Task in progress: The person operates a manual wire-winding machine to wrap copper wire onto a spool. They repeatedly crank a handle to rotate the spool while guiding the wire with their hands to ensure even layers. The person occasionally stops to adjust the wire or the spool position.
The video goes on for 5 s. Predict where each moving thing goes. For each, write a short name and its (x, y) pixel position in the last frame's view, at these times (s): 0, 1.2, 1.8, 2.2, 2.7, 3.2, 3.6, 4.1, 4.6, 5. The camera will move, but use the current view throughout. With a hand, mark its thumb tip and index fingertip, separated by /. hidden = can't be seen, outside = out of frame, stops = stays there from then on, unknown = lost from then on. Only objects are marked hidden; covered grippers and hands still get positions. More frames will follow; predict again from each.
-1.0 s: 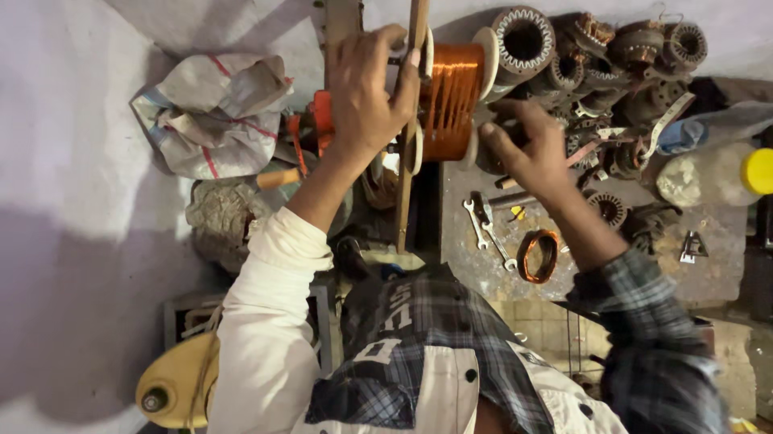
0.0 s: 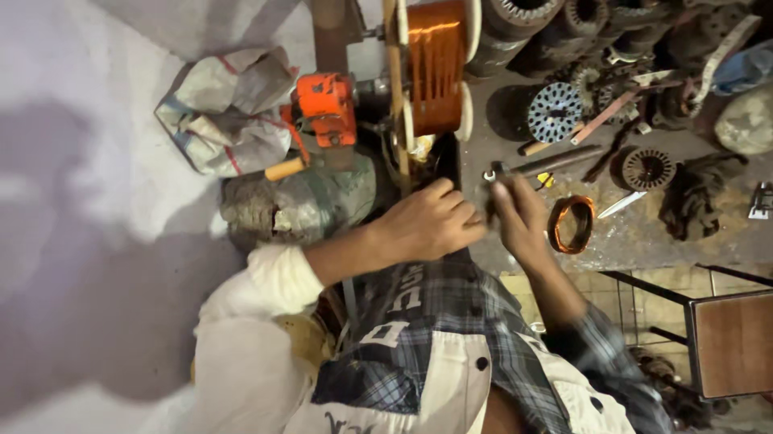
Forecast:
copper wire spool with wooden bar: (432, 69) (432, 69) (432, 69) (432, 69) (432, 69) (441, 72) (430, 79) (422, 86) (425, 76) (426, 79)
small silver open-end wrench: (490, 188) (502, 195) (497, 189) (496, 191) (407, 188) (378, 179) (388, 152) (382, 160) (376, 168) (384, 149)
left hand: (471, 231)/(473, 228) (373, 217)/(386, 203) (452, 207)/(450, 208) (457, 209)/(455, 212) (422, 183)/(426, 190) (381, 172)/(386, 190) (395, 146)/(399, 150) (406, 131)/(397, 120) (395, 149)/(399, 171) (388, 148)/(397, 150)
right hand: (490, 191)/(486, 185) (485, 207)/(496, 200) (487, 200)/(509, 184) (483, 208)/(507, 193) (470, 155)/(460, 157) (497, 107)/(488, 98) (485, 84)/(468, 67) (476, 58)/(446, 64) (449, 120)/(457, 73) (465, 90)/(456, 79)

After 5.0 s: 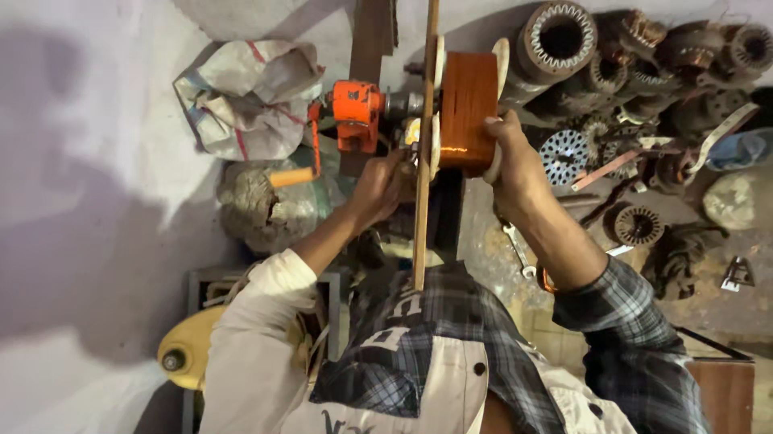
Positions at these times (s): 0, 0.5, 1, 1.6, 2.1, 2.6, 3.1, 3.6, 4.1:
small silver open-end wrench: (406, 166) (405, 168) (410, 158) (461, 214) (489, 245) stops
left hand: (406, 165)/(413, 168) (404, 161)/(400, 190) (419, 157)/(421, 168) (406, 197)/(408, 213) (435, 203)/(434, 206) (415, 146)/(410, 135) (405, 159)/(406, 144) (406, 152)/(405, 143) (413, 137)/(410, 127)
right hand: (493, 125)/(484, 112) (504, 131)/(498, 106) (516, 85)/(490, 81) (503, 95)/(487, 108) (503, 93)/(478, 125) (508, 87)/(479, 102) (506, 89)/(478, 96) (509, 88)/(480, 102) (510, 88)/(488, 87)

